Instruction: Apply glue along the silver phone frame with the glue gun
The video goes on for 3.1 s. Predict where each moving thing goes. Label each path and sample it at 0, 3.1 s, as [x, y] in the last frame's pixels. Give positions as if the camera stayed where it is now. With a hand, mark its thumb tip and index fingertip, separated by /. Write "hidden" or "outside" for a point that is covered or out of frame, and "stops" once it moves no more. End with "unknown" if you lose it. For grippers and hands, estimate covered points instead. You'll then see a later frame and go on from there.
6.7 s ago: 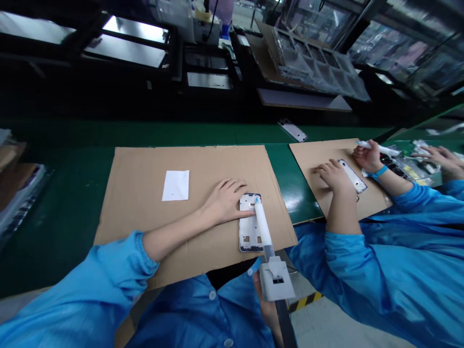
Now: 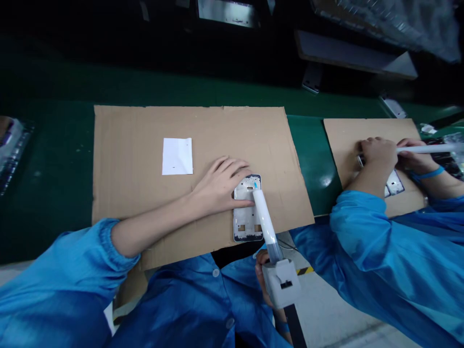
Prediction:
glue gun with white barrel: [276, 259] [279, 248]
right hand: [365, 146]/[360, 149] [442, 130]/[429, 140]

